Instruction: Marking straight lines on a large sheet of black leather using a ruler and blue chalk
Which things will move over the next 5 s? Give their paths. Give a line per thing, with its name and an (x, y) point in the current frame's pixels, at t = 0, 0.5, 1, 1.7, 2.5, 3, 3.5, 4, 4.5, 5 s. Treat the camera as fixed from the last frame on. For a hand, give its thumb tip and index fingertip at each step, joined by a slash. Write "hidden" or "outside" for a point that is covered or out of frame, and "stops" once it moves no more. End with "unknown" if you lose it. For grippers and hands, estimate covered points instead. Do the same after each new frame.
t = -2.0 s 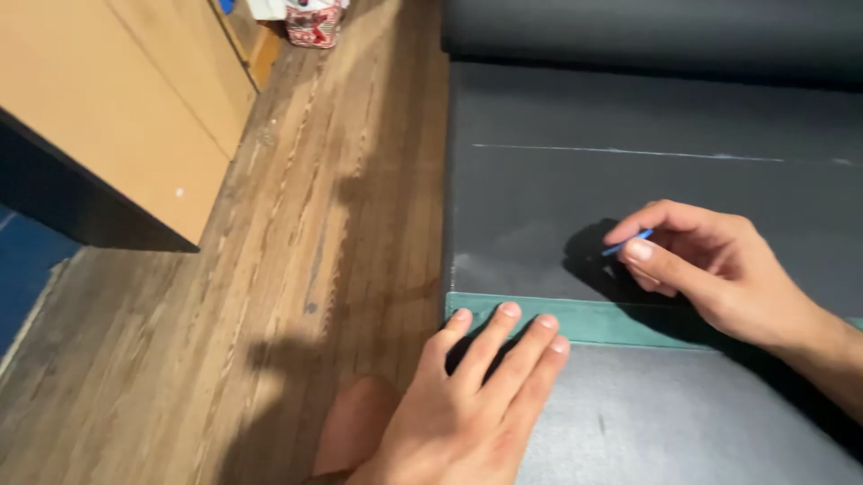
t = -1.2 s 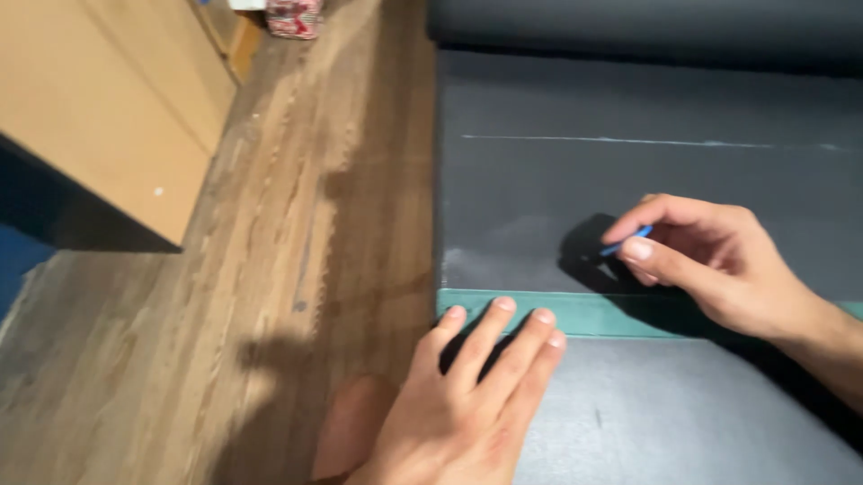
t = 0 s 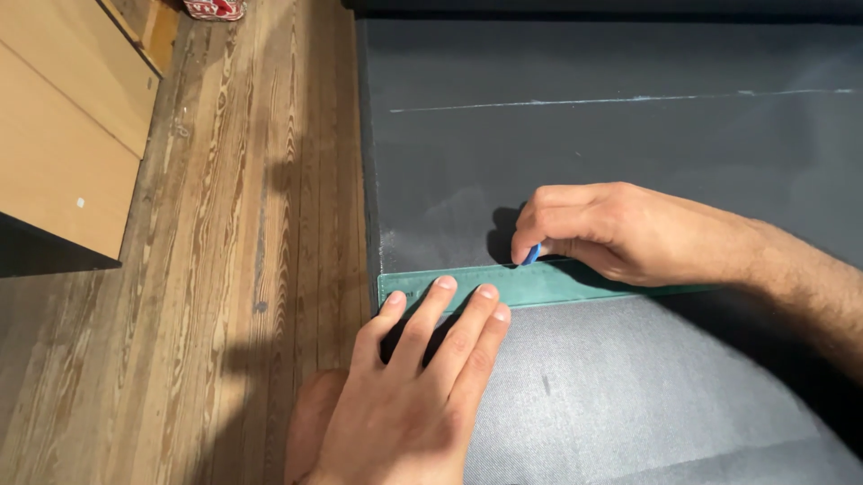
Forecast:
green transparent ruler: (587, 280) (586, 281) (592, 286) (576, 168) (569, 164) (562, 165) (557, 162) (564, 156) (558, 155) (557, 159)
blue tailor's chalk: (531, 253) (530, 246) (535, 231) (597, 192) (601, 188) (598, 172) (512, 102) (526, 96) (515, 102) (510, 126)
left hand: (466, 375)/(496, 311) outside/(498, 313) outside/(498, 311) (555, 332)/(480, 183) (560, 337)/(476, 183) stops
right hand: (542, 247)/(520, 263) (539, 240)/(517, 251) (546, 229)/(521, 236) (609, 199)/(584, 197) (614, 197)/(587, 194) (605, 182)/(579, 171) (521, 104)/(502, 107) (518, 103)/(508, 103) (514, 113)/(497, 110) (514, 139)/(490, 137)

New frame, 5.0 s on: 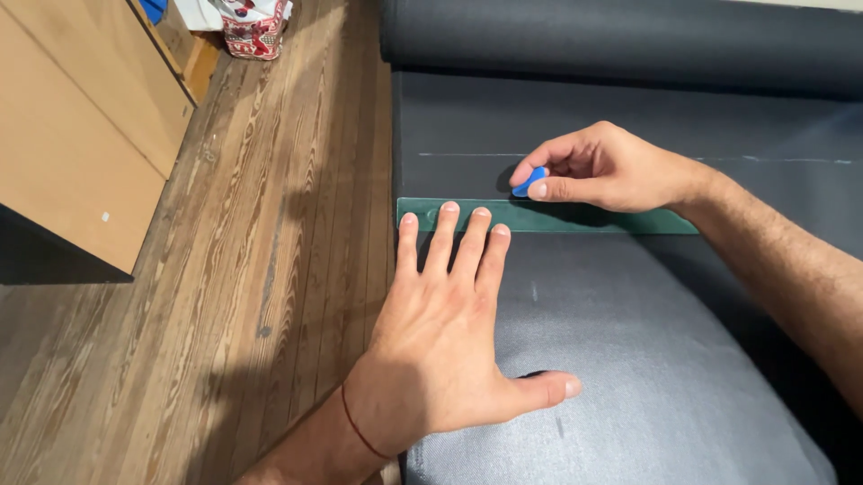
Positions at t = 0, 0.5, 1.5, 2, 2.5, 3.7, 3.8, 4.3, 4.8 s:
green transparent ruler: (573, 217) (572, 217) (589, 226) (602, 239) (568, 329) (487, 362) (487, 360) (494, 356) (497, 362)
blue tailor's chalk: (529, 182) (526, 174) (570, 148) (721, 235) (710, 456) (826, 335) (819, 333) (825, 341) (636, 181)
left hand: (575, 389)/(500, 230) (575, 390)/(500, 229) (571, 392)/(499, 230) (576, 430)/(502, 249) (549, 344)/(464, 225) (482, 340)/(470, 184) (479, 341)/(469, 188) (487, 340)/(477, 185) (489, 337)/(480, 183)
right hand: (532, 194)/(509, 189) (532, 186)/(507, 181) (566, 163)/(549, 141) (707, 286)/(714, 224) outside/(688, 428) (820, 335)/(815, 319) (818, 336)/(811, 316) (825, 342)/(821, 322) (631, 191)/(627, 171)

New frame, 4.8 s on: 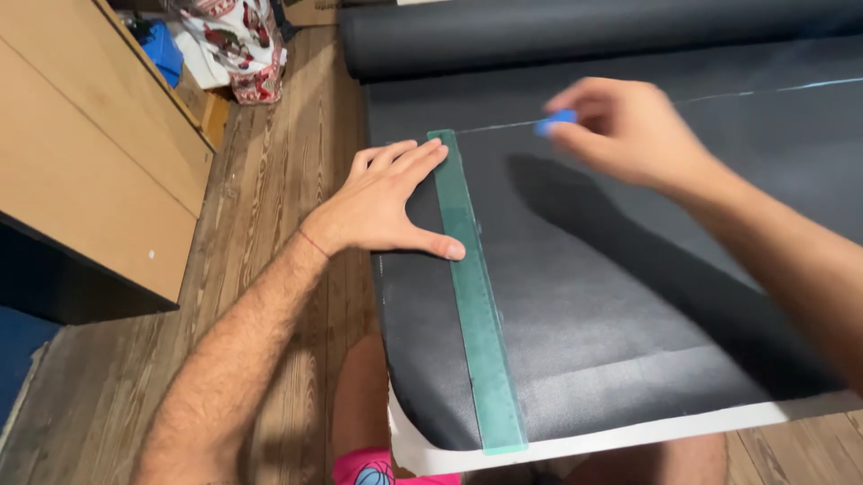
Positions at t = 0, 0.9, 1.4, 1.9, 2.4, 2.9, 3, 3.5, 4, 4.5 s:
blue tailor's chalk: (554, 123) (464, 118) (471, 141) (474, 145) (475, 137) (474, 159) (475, 167) (513, 278) (514, 271) (544, 371)
right hand: (549, 130)/(549, 118) (455, 124)/(454, 123) (461, 147)/(459, 148) (475, 140)/(470, 146) (467, 141)/(463, 146) (464, 165)/(463, 166) (465, 174)/(463, 174) (497, 287)/(498, 289) (496, 277)/(497, 281) (529, 382)/(523, 383)

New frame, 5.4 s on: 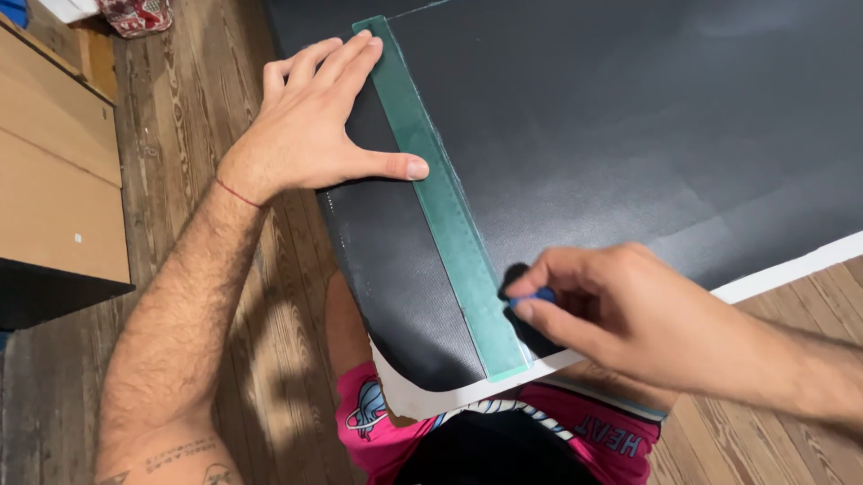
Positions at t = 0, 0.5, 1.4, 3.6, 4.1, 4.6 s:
green transparent ruler: (441, 194) (440, 194) (420, 232) (688, 270) (690, 270) (715, 258)
blue tailor's chalk: (535, 296) (530, 277) (765, 155) hidden hidden outside
left hand: (421, 172)/(376, 41) (421, 172)/(375, 43) (381, 194)/(350, 75) (625, 394)/(566, 332) (631, 393)/(565, 329) (651, 372)/(601, 304)
right hand: (523, 313)/(515, 316) (515, 296)/(508, 292) (771, 148)/(750, 159) (839, 289)/(787, 248) (840, 270)/(789, 236) outside

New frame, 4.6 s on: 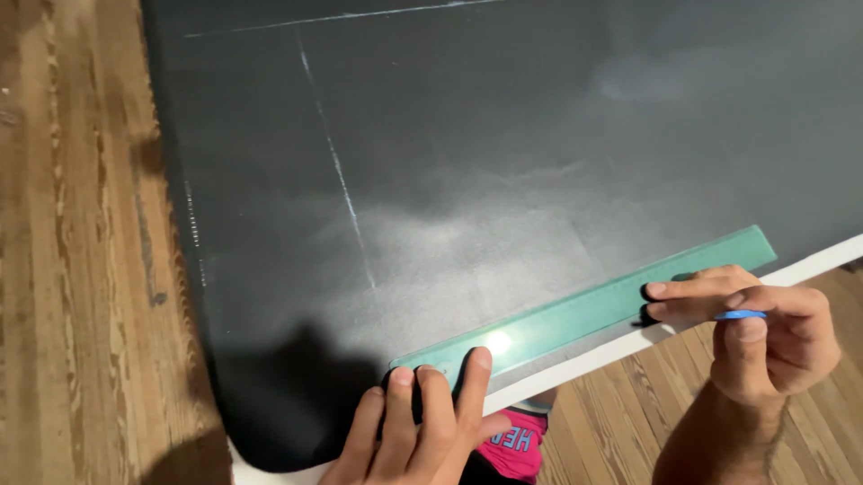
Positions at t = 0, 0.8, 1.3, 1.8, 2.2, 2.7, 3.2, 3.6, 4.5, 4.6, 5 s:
green transparent ruler: (587, 310) (586, 315) (586, 313) (586, 319) (587, 325) (601, 311) (539, 188) (547, 184) (530, 184) stops
blue tailor's chalk: (740, 315) (556, 286) (547, 280) (548, 282) (549, 284) (639, 346) (565, 199) (572, 204) (573, 208) (571, 210) (566, 217)
left hand: (521, 422)/(478, 353) (466, 389)/(479, 344) (460, 378)/(478, 343) (469, 380)/(479, 344) (464, 393)/(478, 347) (469, 407)/(468, 391) (527, 440)/(412, 243) (451, 313)/(457, 283) (443, 315)/(458, 255) (443, 313)/(460, 257) (493, 392)/(436, 221)
right hand: (741, 313)/(735, 318) (555, 309)/(534, 295) (551, 303)/(520, 287) (546, 307)/(523, 292) (547, 309)/(522, 293) (637, 374)/(615, 333) (574, 218)/(547, 194) (584, 218)/(557, 195) (582, 229)/(556, 196) (580, 228)/(554, 199) (578, 241)/(552, 215)

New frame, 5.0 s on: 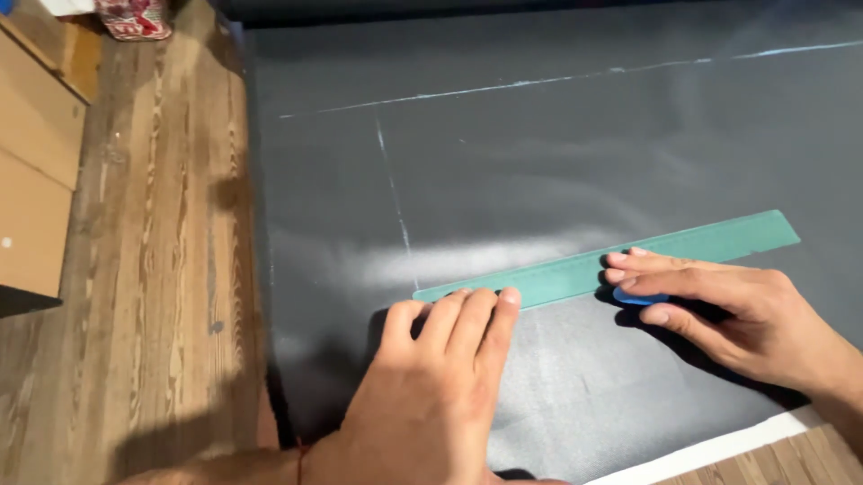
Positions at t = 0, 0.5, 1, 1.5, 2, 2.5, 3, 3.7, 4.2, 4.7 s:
green transparent ruler: (604, 268) (607, 271) (611, 270) (611, 274) (611, 269) (673, 244) (615, 161) (587, 105) (599, 109) (600, 92)
blue tailor's chalk: (639, 296) (542, 226) (559, 235) (563, 238) (574, 211) (675, 153) (631, 164) (604, 137) (611, 142) (563, 91)
left hand: outside/(508, 295) (483, 348)/(512, 297) (485, 346)/(518, 297) (490, 359)/(515, 297) (487, 340)/(514, 298) (511, 321)/(514, 295) (589, 252)/(489, 165) (618, 214)/(485, 123) (629, 229)/(498, 130) (626, 225)/(502, 128)
right hand: (652, 322)/(623, 293) (547, 238)/(525, 221) (553, 254)/(536, 247) (554, 256)/(533, 250) (558, 222)/(546, 224) (653, 185)/(662, 159) (621, 228)/(620, 167) (599, 213)/(594, 136) (608, 216)/(602, 139) (558, 93)/(559, 98)

